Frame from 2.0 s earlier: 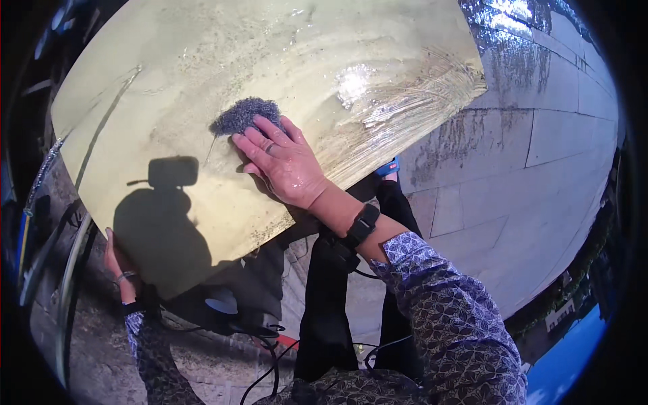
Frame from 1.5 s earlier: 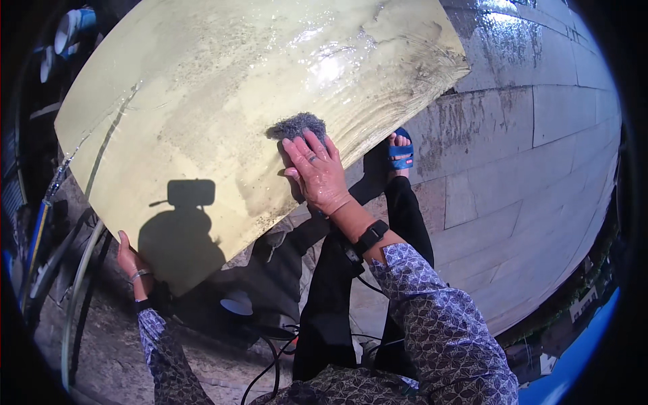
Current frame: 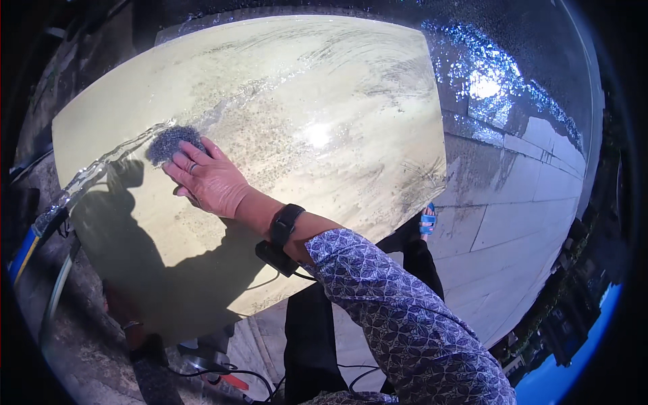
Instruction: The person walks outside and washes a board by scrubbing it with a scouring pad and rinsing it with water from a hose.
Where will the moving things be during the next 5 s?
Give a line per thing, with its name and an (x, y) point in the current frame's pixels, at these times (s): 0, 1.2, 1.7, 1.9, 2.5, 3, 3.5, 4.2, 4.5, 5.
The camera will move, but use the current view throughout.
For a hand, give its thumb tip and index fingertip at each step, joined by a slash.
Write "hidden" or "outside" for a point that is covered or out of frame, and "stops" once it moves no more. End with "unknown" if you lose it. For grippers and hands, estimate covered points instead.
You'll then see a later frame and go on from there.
large pale yellow board: (258, 147) (290, 133) (261, 149) (282, 147) (275, 150) (271, 152) (259, 150) (243, 127) (246, 127) (248, 122)
steel wool scouring pad: (177, 146) (355, 25) (391, 21) (425, 62) (377, 76) (418, 110) (432, 189) (389, 82) (383, 109) (405, 131)
left hand: (111, 281)/(113, 277) (364, 64)/(380, 63) (400, 36)/(413, 32) (411, 62)/(422, 57) (86, 290)/(85, 294) (86, 286)/(83, 288) (92, 279)/(99, 287) (91, 255)/(101, 270) (94, 253)/(104, 264) (72, 236)/(83, 245)
right hand: (188, 177)/(179, 149) (366, 21)/(368, 8) (409, 35)/(410, 30) (413, 52)/(412, 50) (354, 104)/(362, 83) (392, 122)/(403, 110) (415, 193)/(421, 188) (354, 95)/(369, 82) (360, 133)/(370, 111) (378, 147)/(385, 129)

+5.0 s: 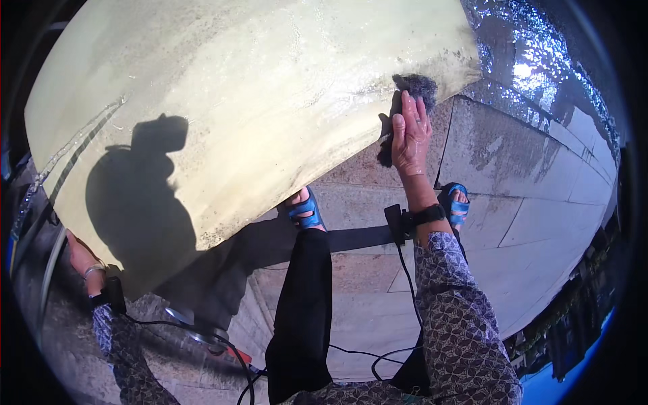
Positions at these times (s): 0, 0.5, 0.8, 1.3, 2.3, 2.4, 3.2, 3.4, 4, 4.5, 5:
large pale yellow board: (238, 91) (219, 130) (190, 125) (166, 67) (193, 107) (194, 108) (216, 53) (221, 58) (198, 71) (165, 62) (170, 46)
steel wool scouring pad: (417, 93) (314, 127) (260, 151) (197, 183) hidden hidden (253, 81) (291, 42) (176, 138) (124, 167) (142, 28)
left hand: (59, 231)/(72, 237) (79, 232)/(91, 234) (84, 235)/(97, 238) (57, 152)/(59, 155) (97, 155)/(102, 142) (98, 155)/(103, 142) (117, 159)/(117, 150) (118, 157)/(118, 147) (99, 155)/(119, 142) (79, 174)/(115, 147) (100, 162)/(125, 145)
right hand: (384, 116)/(394, 93) (351, 172)/(341, 169) (392, 140)/(370, 132) (382, 29)/(365, 35) (240, 156)/(231, 144) (245, 155)/(237, 145) (253, 117)/(237, 93) (286, 83)/(280, 61) (189, 157)/(175, 147) (124, 185)/(120, 180) (153, 61)/(145, 54)

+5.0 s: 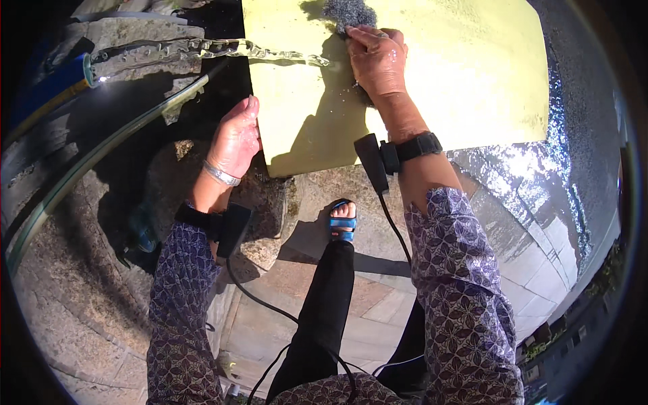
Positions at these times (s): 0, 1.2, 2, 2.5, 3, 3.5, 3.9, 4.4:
large pale yellow board: (400, 71) (328, 98) (316, 83) (319, 87) (328, 107) (320, 95) (334, 99) (365, 99)
steel wool scouring pad: (350, 14) (499, 153) (469, 120) (499, 153) (341, 118) (284, 110) (348, 59) (505, 127)
left hand: (244, 93)/(270, 96) (115, 197)/(123, 195) (88, 206)/(98, 197) (92, 205)/(103, 196) (133, 204)/(140, 199) (155, 220)/(139, 215) (167, 211)/(128, 200) (224, 224)/(181, 189)
right hand: (351, 53)/(347, 40) (486, 156)/(489, 152) (474, 143)/(478, 133) (490, 159)/(493, 154) (372, 132)/(368, 113) (315, 121)/(303, 100) (372, 75)/(369, 60) (499, 115)/(503, 117)

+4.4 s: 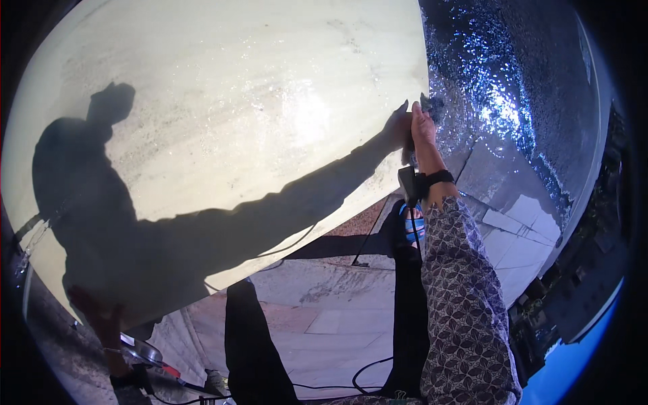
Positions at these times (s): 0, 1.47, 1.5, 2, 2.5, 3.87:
large pale yellow board: (228, 127) (162, 137) (160, 139) (131, 156) (205, 143) (213, 134)
steel wool scouring pad: (431, 109) (117, 191) (113, 192) (89, 172) (363, 56) outside
left hand: (119, 298)/(79, 283) (129, 299)/(78, 284) (129, 298)/(78, 283) (137, 289)/(86, 279) (164, 322)/(139, 336) (171, 305)/(144, 313)
right hand: (416, 97)/(427, 96) (133, 234)/(108, 183) (130, 224)/(105, 175) (112, 207)/(90, 164) (332, 67)/(357, 58) (301, 34)/(331, 0)

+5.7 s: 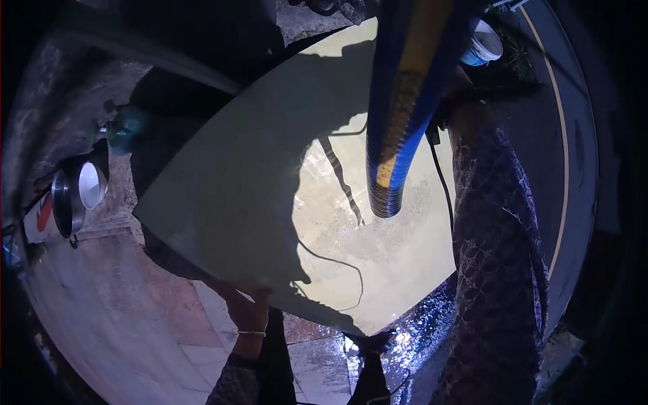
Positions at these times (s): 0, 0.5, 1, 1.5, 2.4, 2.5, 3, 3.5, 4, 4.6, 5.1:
large pale yellow board: (319, 187) (317, 195) (307, 199) (287, 210) (296, 243) (318, 250) (317, 232) (318, 229) (337, 233) (336, 209) (334, 194)
steel wool scouring pad: hidden (395, 30) (258, 194) (368, 137) (245, 264) (369, 326) (356, 330) (374, 333) (385, 298) (428, 242) (414, 238)
left hand: (272, 288)/(213, 273) (276, 283)/(216, 269) (235, 277)/(213, 263) (152, 208)/(176, 197) (163, 201)/(183, 194) (191, 209)/(209, 197) (168, 203)/(179, 178) (157, 187)/(165, 170) (198, 220)/(211, 210) (173, 219)/(196, 211) (176, 224)/(188, 216)
right hand: (374, 37)/(394, 20) (392, 74)/(397, 44) (260, 232)/(262, 194) (339, 173)/(365, 154) (233, 280)/(252, 264) (349, 314)/(359, 310) (345, 321)/(354, 322) (366, 321)/(371, 323) (362, 294)/(378, 293) (404, 225)/(419, 230) (387, 237)/(407, 236)

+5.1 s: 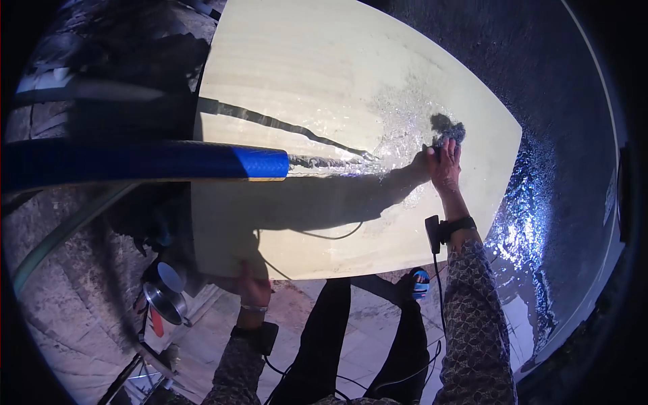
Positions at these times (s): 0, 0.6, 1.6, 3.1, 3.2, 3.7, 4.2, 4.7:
large pale yellow board: (349, 147) (349, 167) (357, 180) (466, 178) (451, 177) (446, 166) (409, 176) (399, 178)
steel wool scouring pad: (452, 135) (348, 85) (283, 236) (384, 139) (372, 163) (454, 154) (448, 171) (453, 94)
left hand: (241, 259)/(249, 247) (248, 295)/(255, 287) (248, 278)/(246, 275) (368, 266)/(363, 258) (363, 265)/(359, 260) (334, 253)/(331, 243) (278, 275)/(270, 261) (294, 277)/(284, 266)
right hand: (425, 150)/(446, 136) (369, 119)/(373, 83) (278, 256)/(271, 232) (367, 179)/(359, 166) (366, 186)/(358, 171) (441, 181)/(446, 163) (431, 191)/(437, 174) (456, 111)/(456, 107)

